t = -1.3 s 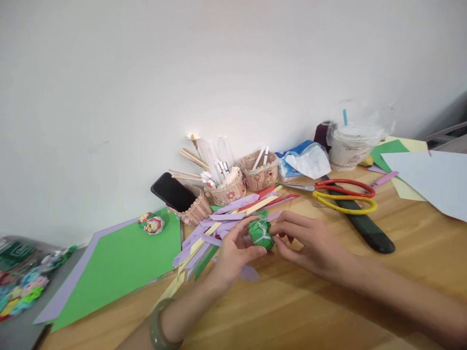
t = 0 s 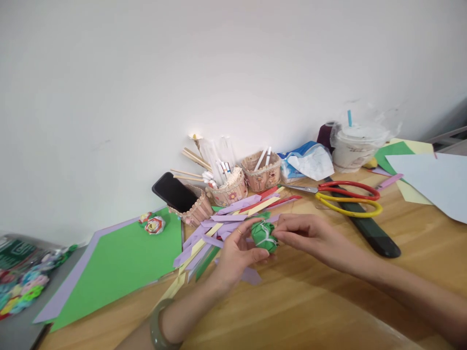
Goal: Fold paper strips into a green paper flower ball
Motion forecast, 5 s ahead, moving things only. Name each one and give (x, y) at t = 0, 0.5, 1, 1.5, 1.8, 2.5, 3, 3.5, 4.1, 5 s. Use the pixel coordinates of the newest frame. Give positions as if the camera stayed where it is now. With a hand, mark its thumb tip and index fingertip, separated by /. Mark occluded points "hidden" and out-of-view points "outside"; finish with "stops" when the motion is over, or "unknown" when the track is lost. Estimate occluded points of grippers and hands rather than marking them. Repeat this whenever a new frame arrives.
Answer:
left hand: (272, 252)/(262, 220) (270, 250)/(262, 219) (270, 247)/(263, 219) (274, 257)/(266, 220) (271, 251)/(264, 217) (277, 259)/(268, 221) (274, 256)/(265, 219) (278, 262)/(270, 222) (268, 246)/(256, 217) (252, 234)/(259, 213)
right hand: (273, 235)/(277, 251) (269, 235)/(275, 247) (267, 235)/(274, 249) (267, 242)/(277, 250) (266, 237)/(273, 249) (270, 243)/(284, 250) (269, 240)/(275, 252) (272, 247)/(282, 255) (279, 233)/(266, 232) (283, 230)/(268, 227)

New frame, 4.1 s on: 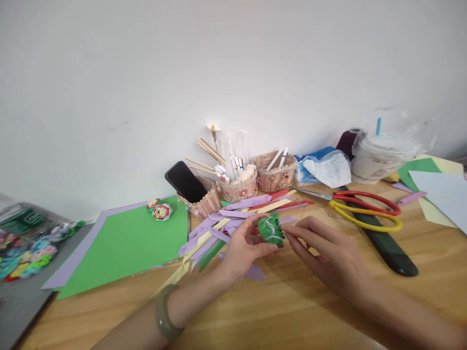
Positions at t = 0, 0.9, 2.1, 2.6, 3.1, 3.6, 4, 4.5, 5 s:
left hand: (281, 248)/(268, 217) (266, 234)/(272, 214) (275, 244)/(271, 214) (279, 249)/(273, 217) (282, 249)/(272, 218) (284, 253)/(274, 221) (281, 249)/(268, 218) stops
right hand: (293, 236)/(279, 233) (299, 234)/(285, 229) (295, 237)/(290, 239) (290, 235)/(286, 244) (293, 238)/(284, 239) (291, 237)/(289, 243) stops

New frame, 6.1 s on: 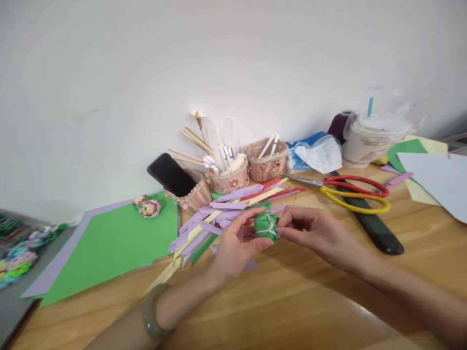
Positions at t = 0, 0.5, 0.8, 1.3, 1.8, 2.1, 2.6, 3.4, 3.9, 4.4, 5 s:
left hand: (275, 241)/(265, 210) (274, 241)/(263, 210) (274, 239)/(262, 209) (275, 238)/(260, 213) (257, 218)/(258, 202) (261, 223)/(260, 205) (273, 242)/(261, 204) (274, 241)/(260, 208) stops
right hand: (273, 228)/(282, 236) (273, 226)/(280, 236) (278, 226)/(277, 234) (281, 228)/(279, 231) (279, 221)/(271, 214) (279, 221)/(271, 216) (283, 223)/(275, 225) (276, 223)/(276, 229) (277, 222)/(276, 229) (277, 223)/(277, 232) (276, 224)/(273, 231)

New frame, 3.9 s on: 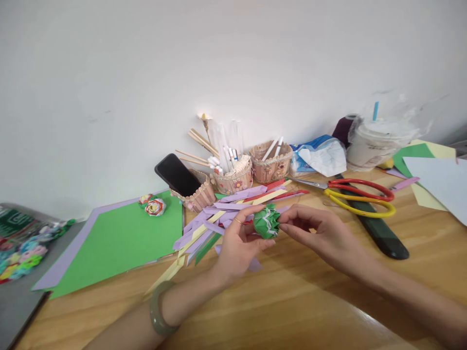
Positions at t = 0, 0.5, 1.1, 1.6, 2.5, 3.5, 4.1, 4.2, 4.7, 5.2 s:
green paper flower ball: (266, 223) (268, 226) (266, 223) (267, 224) (270, 228) (268, 228) (267, 227) (268, 227) (269, 227) (272, 231)
left hand: (277, 244)/(264, 209) (281, 246)/(265, 212) (278, 244)/(263, 212) (279, 244)/(264, 212) (283, 249)/(268, 215) (282, 248)/(266, 216) (279, 247)/(265, 215) (278, 247)/(265, 216) (281, 247)/(266, 215) (285, 252)/(269, 219)
right hand: (281, 224)/(280, 230) (281, 224)/(280, 233) (280, 225)/(277, 232) (281, 226)/(277, 230) (282, 228)/(282, 236) (278, 226)/(278, 235) (280, 230)/(279, 239) (279, 231)/(278, 240) (281, 223)/(290, 242) (276, 234)/(286, 241)

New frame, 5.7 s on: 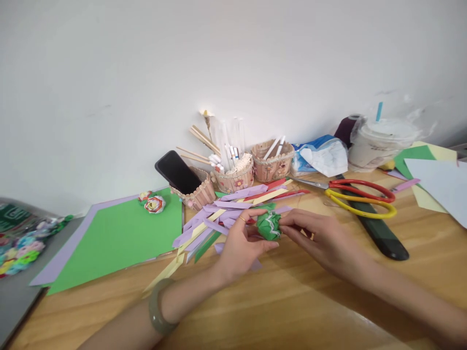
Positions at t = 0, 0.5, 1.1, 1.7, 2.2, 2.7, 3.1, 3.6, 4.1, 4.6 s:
left hand: (282, 245)/(266, 213) (282, 244)/(264, 213) (284, 249)/(267, 214) (278, 239)/(263, 209) (272, 232)/(267, 207) (279, 242)/(271, 206) (278, 244)/(274, 206) (274, 235)/(264, 198) (274, 235)/(268, 202) (280, 241)/(272, 204)
right hand: (283, 227)/(278, 234) (287, 214)/(284, 223) (285, 227)/(279, 228) (289, 229)/(280, 225) (294, 218)/(287, 216) (292, 225)/(283, 225) (292, 228)/(284, 232) (283, 227)/(282, 236) (286, 228)/(282, 239) (287, 229)/(288, 242)

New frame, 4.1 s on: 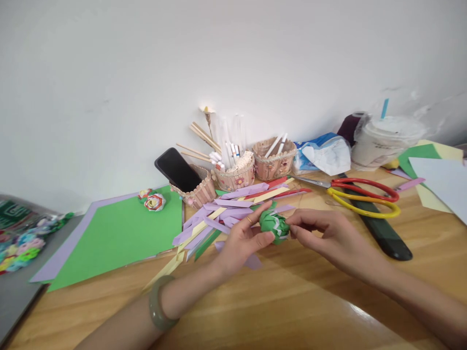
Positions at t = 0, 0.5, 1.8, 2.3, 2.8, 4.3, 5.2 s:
left hand: (275, 234)/(269, 200) (281, 240)/(274, 203) (285, 249)/(278, 209) (287, 246)/(278, 208) (290, 254)/(282, 216) (263, 218)/(267, 206) (277, 234)/(276, 208)
right hand: (287, 227)/(283, 238) (288, 228)/(290, 241) (284, 234)/(284, 241) (285, 232)/(283, 240) (284, 239)/(295, 246) (288, 223)/(283, 224) (288, 227)/(291, 240)

